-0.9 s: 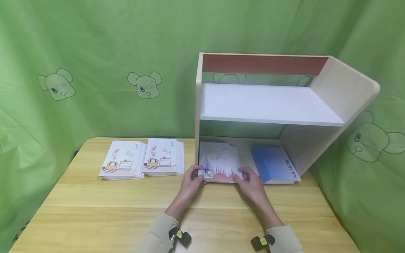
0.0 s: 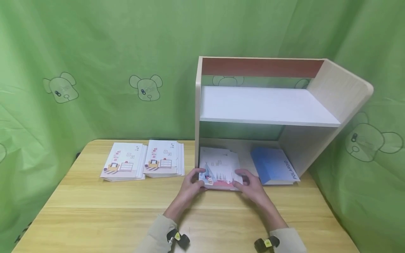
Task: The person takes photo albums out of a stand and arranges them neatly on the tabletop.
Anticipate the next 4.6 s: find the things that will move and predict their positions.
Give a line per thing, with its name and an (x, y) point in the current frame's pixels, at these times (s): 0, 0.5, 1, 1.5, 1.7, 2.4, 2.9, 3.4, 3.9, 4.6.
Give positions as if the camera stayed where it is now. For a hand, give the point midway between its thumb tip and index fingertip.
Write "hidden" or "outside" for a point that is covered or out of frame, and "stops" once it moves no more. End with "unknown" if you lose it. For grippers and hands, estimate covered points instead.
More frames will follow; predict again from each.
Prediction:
white photo album with tent illustration: (220, 168) (222, 169) (223, 170) (225, 169) (225, 168) (226, 165) (227, 164) (227, 161) (226, 159) (222, 153)
right hand: (244, 175) (246, 176) (247, 178) (249, 180) (249, 180) (250, 179) (251, 180) (251, 178) (250, 176) (247, 172)

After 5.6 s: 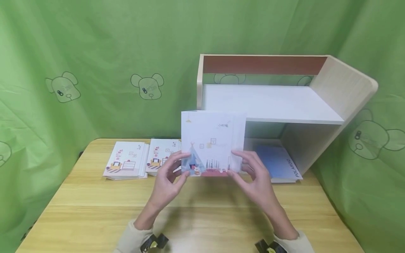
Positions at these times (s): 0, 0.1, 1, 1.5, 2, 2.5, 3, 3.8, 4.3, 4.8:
white photo album with tent illustration: (213, 143) (211, 143) (200, 138) (192, 137) (178, 136) (167, 134) (158, 138) (154, 145) (152, 148) (149, 154)
left hand: (199, 164) (198, 164) (186, 159) (178, 158) (166, 157) (155, 155) (146, 156) (141, 158) (140, 160) (136, 164)
right hand: (240, 162) (239, 161) (229, 156) (221, 155) (210, 153) (200, 151) (191, 153) (184, 157) (181, 159) (178, 160)

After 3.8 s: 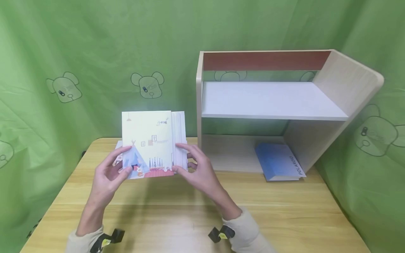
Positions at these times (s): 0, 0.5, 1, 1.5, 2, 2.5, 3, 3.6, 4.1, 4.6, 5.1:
white photo album with tent illustration: (154, 144) (152, 147) (149, 153) (146, 159) (141, 167) (138, 173) (134, 177) (129, 183) (124, 190) (123, 197) (122, 199)
left hand: (141, 157) (140, 159) (136, 163) (135, 165) (131, 172) (128, 177) (124, 181) (120, 186) (116, 191) (117, 198) (116, 199)
right hand: (185, 156) (182, 158) (178, 159) (174, 164) (168, 171) (165, 176) (160, 180) (155, 185) (151, 192) (150, 198) (148, 199)

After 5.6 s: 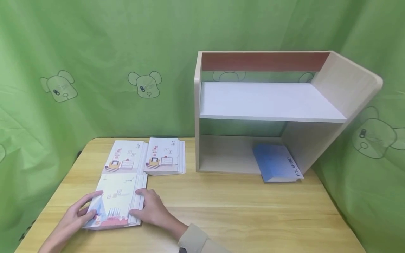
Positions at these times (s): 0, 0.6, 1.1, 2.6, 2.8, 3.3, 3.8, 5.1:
left hand: (112, 199) (111, 198) (109, 200) (113, 194) (116, 191) (129, 182) (143, 174) (170, 164)
right hand: (145, 200) (143, 198) (144, 198) (155, 192) (160, 190) (169, 185) (179, 182) (211, 172)

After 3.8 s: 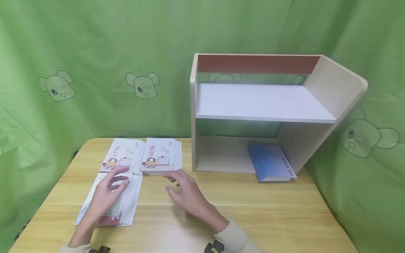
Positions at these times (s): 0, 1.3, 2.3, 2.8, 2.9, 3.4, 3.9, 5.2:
left hand: (140, 173) (166, 163) (191, 164) (201, 165) (203, 165) (210, 164) (218, 168) (243, 172)
right hand: (175, 180) (206, 171) (226, 171) (236, 170) (237, 170) (246, 171) (252, 170) (274, 172)

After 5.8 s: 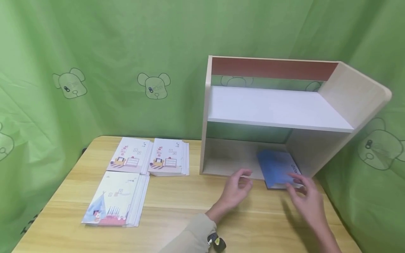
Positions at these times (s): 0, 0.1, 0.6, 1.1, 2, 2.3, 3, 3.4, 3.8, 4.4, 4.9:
left hand: (262, 176) (263, 175) (271, 174) (274, 174) (282, 174) (285, 174) (284, 173) (285, 175) (285, 179) (281, 182) (275, 184)
right hand: (296, 179) (297, 179) (305, 179) (311, 181) (311, 181) (310, 180) (306, 180) (306, 182) (307, 183) (305, 185) (301, 183)

